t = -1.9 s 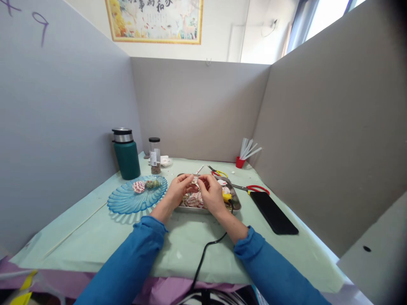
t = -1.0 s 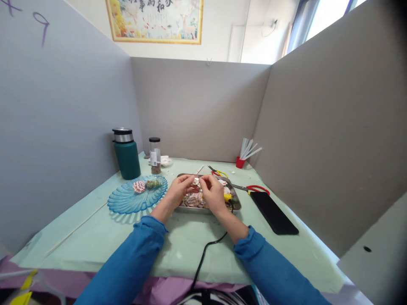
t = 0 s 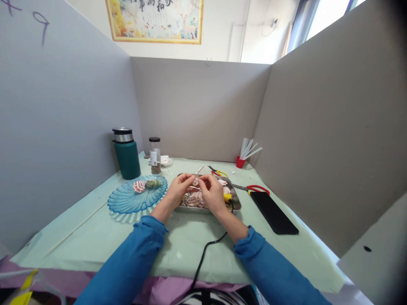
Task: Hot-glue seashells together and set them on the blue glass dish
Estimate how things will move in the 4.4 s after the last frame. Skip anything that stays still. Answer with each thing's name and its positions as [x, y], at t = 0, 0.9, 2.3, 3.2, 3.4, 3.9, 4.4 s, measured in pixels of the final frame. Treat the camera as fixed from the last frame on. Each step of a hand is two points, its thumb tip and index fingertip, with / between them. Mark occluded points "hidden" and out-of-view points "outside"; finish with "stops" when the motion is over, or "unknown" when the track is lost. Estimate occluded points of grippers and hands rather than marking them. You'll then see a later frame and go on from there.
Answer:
right hand: [201, 181]/[199, 182] [193, 184]/[196, 182] [202, 180]/[200, 182] stops

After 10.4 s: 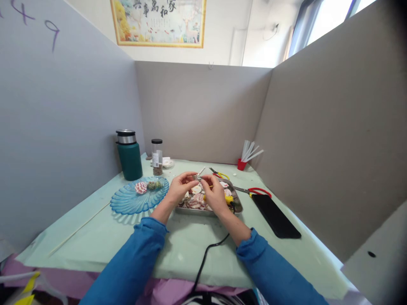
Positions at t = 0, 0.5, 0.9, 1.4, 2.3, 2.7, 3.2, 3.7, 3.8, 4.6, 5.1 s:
small gray-green speckled shell piece: [199, 179] [200, 181] [200, 180] [199, 180] [151, 178] [149, 184] [147, 192] [154, 193] [154, 194] [156, 192] [157, 190]
left hand: [199, 182]/[198, 175] [200, 182]/[199, 178] [199, 182]/[199, 177] [199, 183]/[198, 178] [154, 179]/[153, 179] [146, 176]/[147, 180] [147, 190]/[148, 189] [153, 190]/[152, 193] [152, 191]/[152, 193] [180, 196]/[183, 196] [184, 189]/[186, 192]

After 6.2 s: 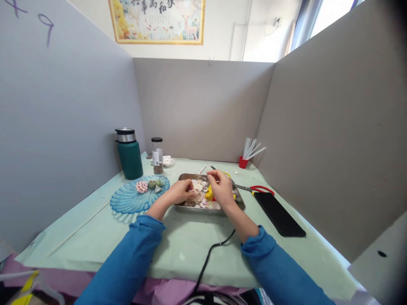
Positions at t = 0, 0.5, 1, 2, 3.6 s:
yellow hot glue gun: [215, 194] [215, 193] [220, 168] [213, 173] [210, 182]
left hand: [194, 194]/[194, 191] [190, 190]/[196, 188] [198, 195]/[200, 194] [200, 185]/[197, 165] unknown
right hand: [211, 176]/[207, 175] [221, 200]/[221, 194] [217, 178]/[220, 177] [206, 183]/[210, 180] [203, 190]/[205, 192]

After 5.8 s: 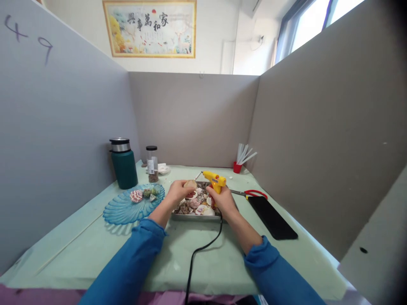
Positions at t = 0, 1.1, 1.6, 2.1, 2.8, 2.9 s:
left hand: [196, 190]/[195, 189] [192, 189]/[196, 183] [197, 189]/[196, 192] [199, 192]/[196, 195] [189, 185]/[188, 189] [187, 184]/[188, 189]

